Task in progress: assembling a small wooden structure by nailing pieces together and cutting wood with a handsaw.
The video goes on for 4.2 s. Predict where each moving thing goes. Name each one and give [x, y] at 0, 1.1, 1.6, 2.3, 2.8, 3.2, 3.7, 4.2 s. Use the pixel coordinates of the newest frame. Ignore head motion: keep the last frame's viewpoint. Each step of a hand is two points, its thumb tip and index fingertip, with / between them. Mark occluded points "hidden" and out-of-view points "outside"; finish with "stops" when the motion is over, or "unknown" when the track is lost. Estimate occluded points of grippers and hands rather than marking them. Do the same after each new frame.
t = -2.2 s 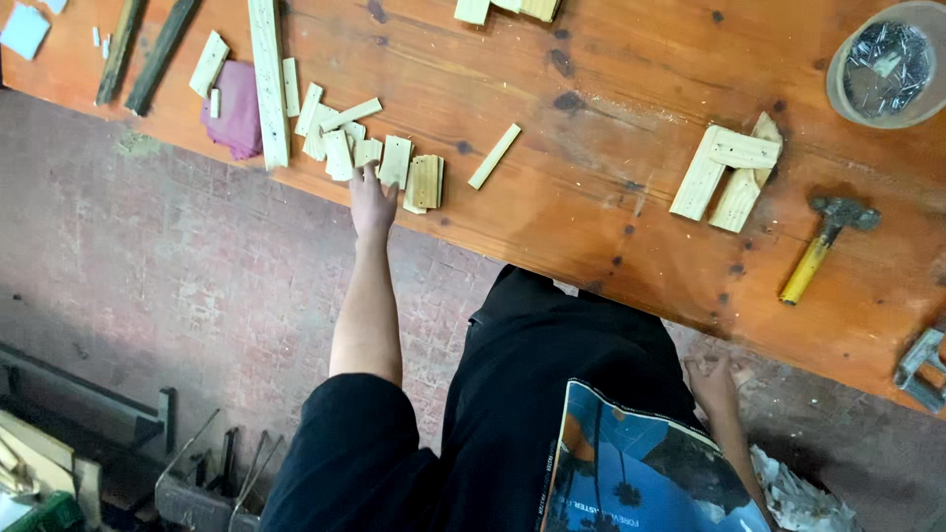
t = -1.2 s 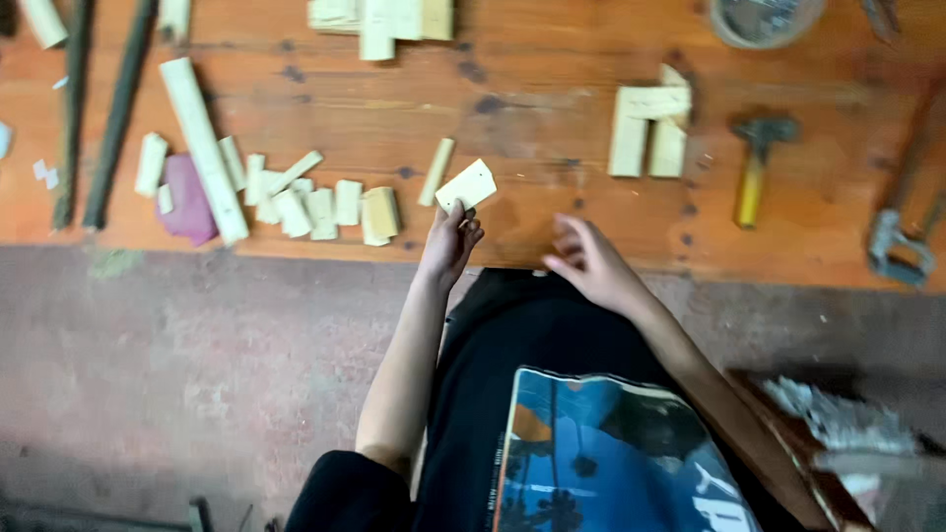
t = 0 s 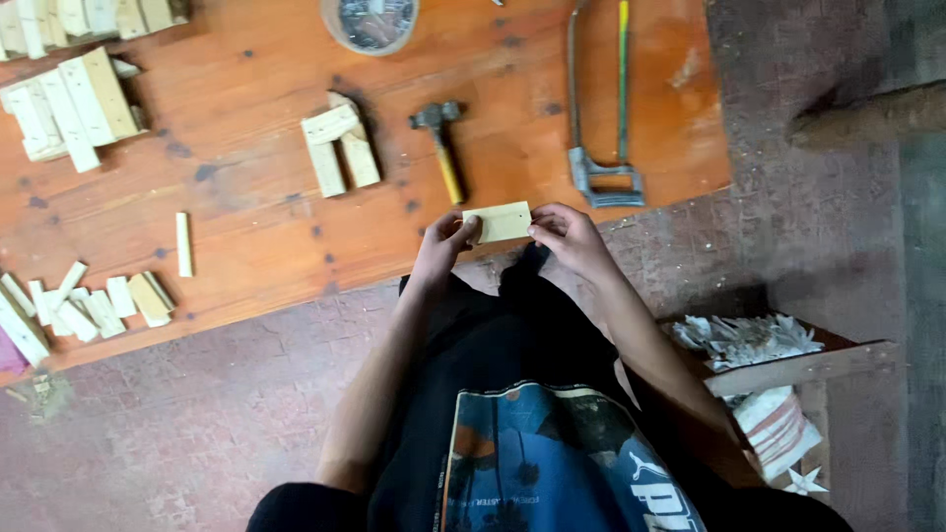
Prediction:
small flat wooden slat with two nail holes: [497, 223] [521, 170] [627, 164] [705, 89] [725, 70] [731, 64] [725, 65] [732, 54]
hacksaw with grey handle and yellow-green blade: [600, 100] [582, 93] [858, 29] [829, 137] [815, 78] [797, 70] [775, 58] [812, 54]
left hand: [474, 220]/[475, 218] [521, 198]/[516, 168] [603, 172]/[604, 171] [674, 132]/[671, 97] [686, 69]/[673, 40] [681, 66]/[666, 37] [672, 64]/[651, 38] [577, 74]/[555, 66]
right hand: [526, 230]/[527, 213] [578, 206]/[585, 187] [905, 118]/[918, 130] [848, 162]/[858, 195] [828, 119]/[829, 152] [807, 121]/[814, 150] [793, 107]/[811, 136] [836, 103]/[831, 125]

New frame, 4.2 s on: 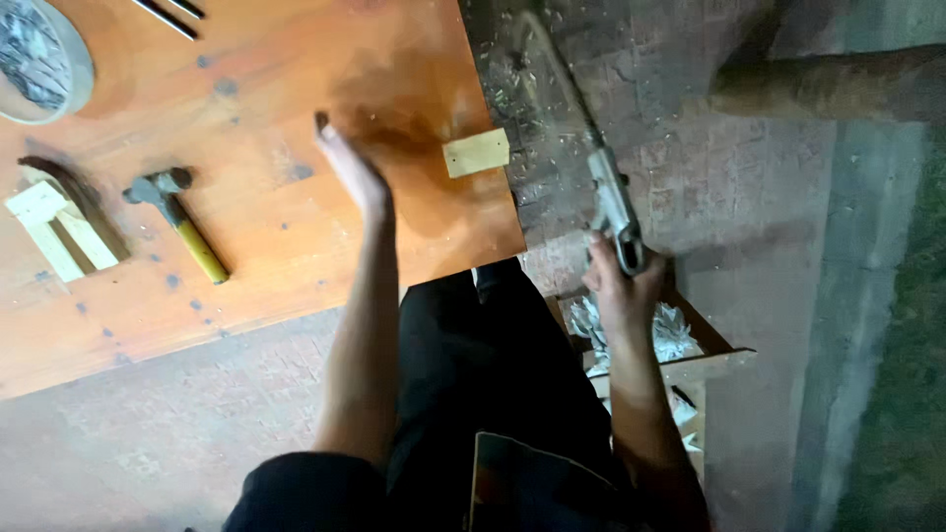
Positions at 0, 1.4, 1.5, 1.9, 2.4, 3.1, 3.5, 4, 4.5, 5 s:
small flat wooden slat with two nail holes: [476, 154] [498, 161] [500, 164] [501, 156] [507, 158] [503, 190] [498, 172] [489, 158] [492, 159] [487, 150]
hacksaw with grey handle and yellow-green blade: [593, 145] [652, 169] [658, 173] [629, 169] [583, 167] [623, 192] [569, 167] [539, 150] [530, 152] [525, 133]
left hand: [340, 127]/[321, 107] [464, 154]/[466, 117] [477, 139]/[477, 95] [499, 116]/[475, 73] [496, 137]/[489, 103] [501, 144]/[493, 99] [485, 111]/[459, 73] [478, 103]/[449, 68] stops
right hand: [592, 235]/[590, 257] [637, 247]/[633, 280] [642, 249]/[639, 283] [610, 253]/[611, 290] [583, 256]/[590, 294] [607, 272]/[607, 300] [567, 255]/[574, 291] [545, 244]/[554, 272] [537, 242]/[544, 270] [526, 222]/[528, 252]

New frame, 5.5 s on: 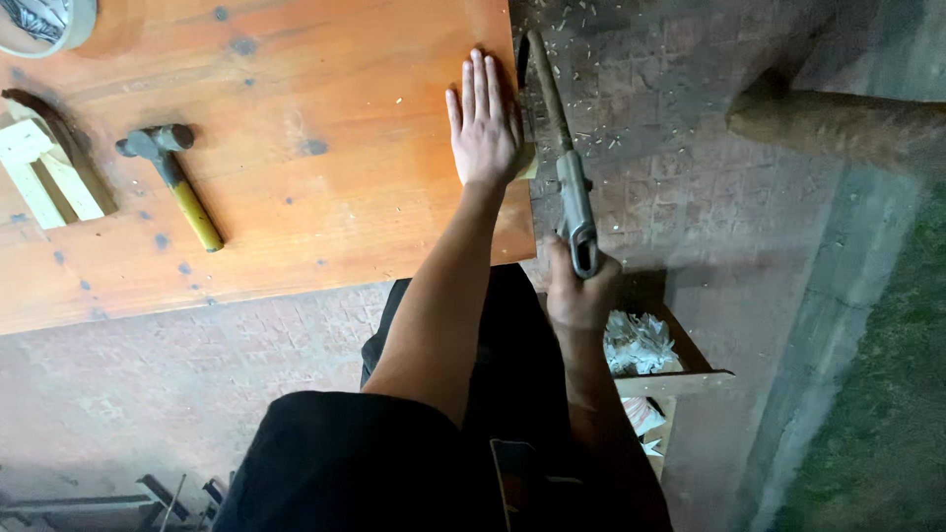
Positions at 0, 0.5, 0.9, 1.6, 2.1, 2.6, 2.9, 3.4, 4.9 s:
hacksaw with grey handle and yellow-green blade: [562, 148] [556, 154] [541, 80] [552, 147] [542, 102] [537, 77] [549, 123] [539, 71] [537, 86]
right hand: [553, 242]/[551, 267] [549, 244]/[551, 274] [535, 156]/[545, 171] [541, 231]/[549, 249] [537, 176]/[541, 207] [533, 148]/[534, 177] [542, 200]/[542, 231] [535, 141]/[539, 171] [534, 148]/[536, 178]

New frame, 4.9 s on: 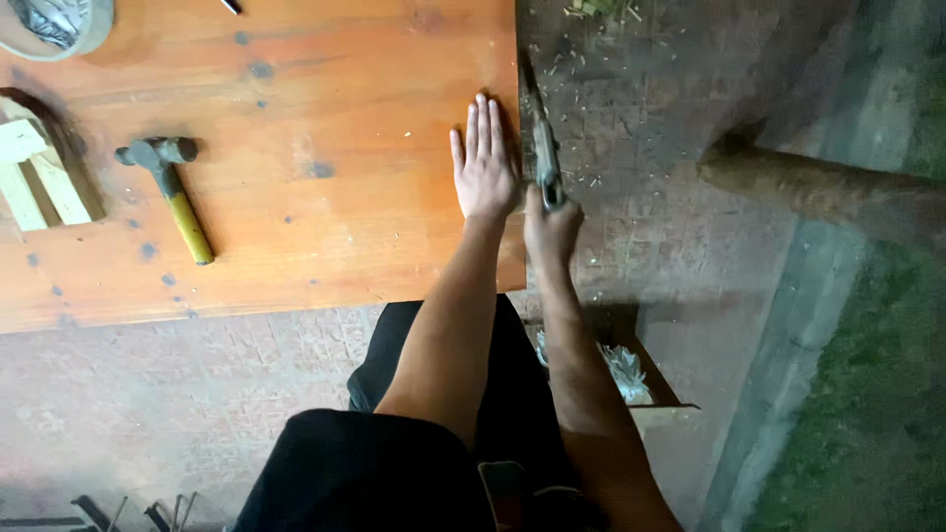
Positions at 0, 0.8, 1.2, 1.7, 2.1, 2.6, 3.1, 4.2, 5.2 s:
hacksaw with grey handle and yellow-green blade: [540, 129] [556, 150] [545, 125] [559, 167] [553, 143] [542, 144] [557, 168] [548, 126] [558, 175]
right hand: [532, 185]/[532, 212] [543, 213]/[543, 237] [536, 187]/[538, 211] [543, 234]/[538, 259] [543, 204]/[545, 228] [539, 211]/[536, 231] [547, 237]/[542, 263] [542, 190]/[543, 214] [545, 244]/[542, 267]

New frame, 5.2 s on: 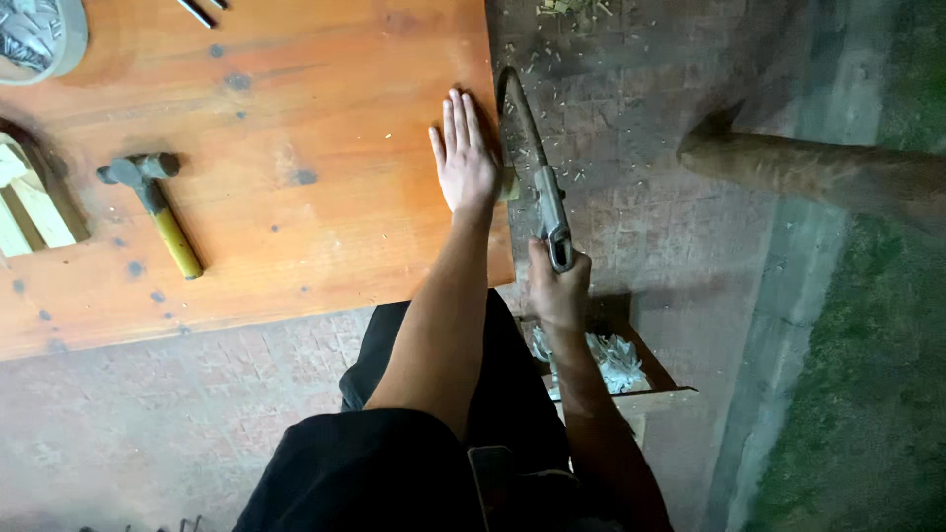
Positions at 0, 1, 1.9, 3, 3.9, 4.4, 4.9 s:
small flat wooden slat with two nail holes: [503, 183] [499, 183] [498, 185] [503, 181] [498, 172] [510, 180] [388, 247]
hacksaw with grey handle and yellow-green blade: [537, 166] [513, 115] [523, 138] [527, 144] [644, 295] [644, 303] [557, 213]
left hand: [480, 142]/[462, 94] [482, 143]/[463, 94] [483, 142]/[460, 96] [486, 143]/[464, 95] [489, 196]/[483, 160] [502, 187]/[506, 168] [391, 276]/[356, 251]
right hand: [529, 234]/[528, 257] [512, 172]/[519, 190] [516, 198]/[515, 222] [526, 198]/[530, 220] [648, 331]/[641, 344] [634, 348]/[634, 361] [517, 345]/[531, 342]

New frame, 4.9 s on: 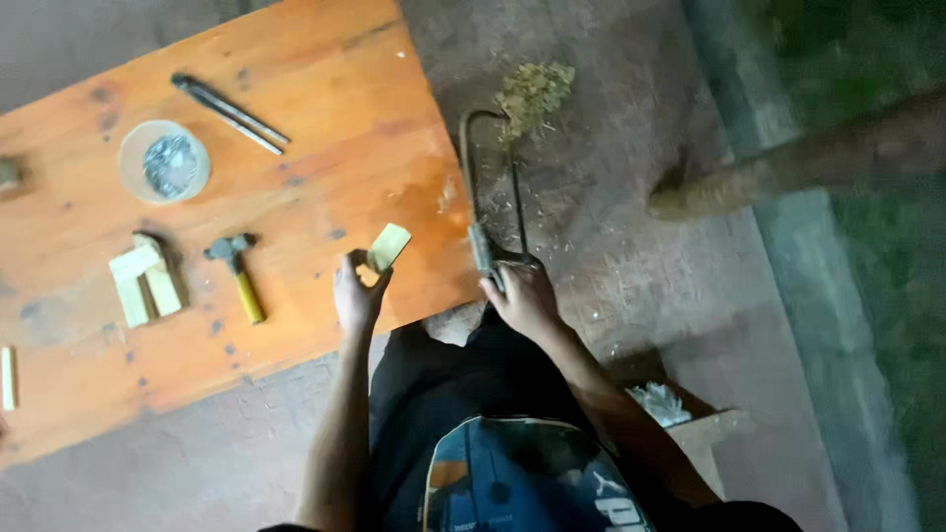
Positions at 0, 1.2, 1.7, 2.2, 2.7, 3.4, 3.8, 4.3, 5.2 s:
small flat wooden slat with two nail holes: [387, 248] [217, 342] [149, 307] [133, 290] [83, 293] [115, 287] [124, 288] [78, 301] [104, 290]
hacksaw with grey handle and yellow-green blade: [495, 199] [372, 219] stops
left hand: [392, 269]/[366, 254] [204, 369]/[164, 329] [125, 329]/[88, 309] [121, 316]/[88, 290] [88, 315]/[85, 298] [87, 310]/[86, 298] [116, 303]/[104, 290] [61, 337]/[62, 313] [105, 316]/[100, 295]
right hand: [480, 279]/[496, 286] [244, 339]/[257, 319] [185, 308]/[194, 290] [160, 304]/[175, 275] [91, 328]/[96, 289] [155, 297]/[169, 269] [127, 289]/[144, 274] [99, 306]/[103, 291] [108, 285]/[107, 279]

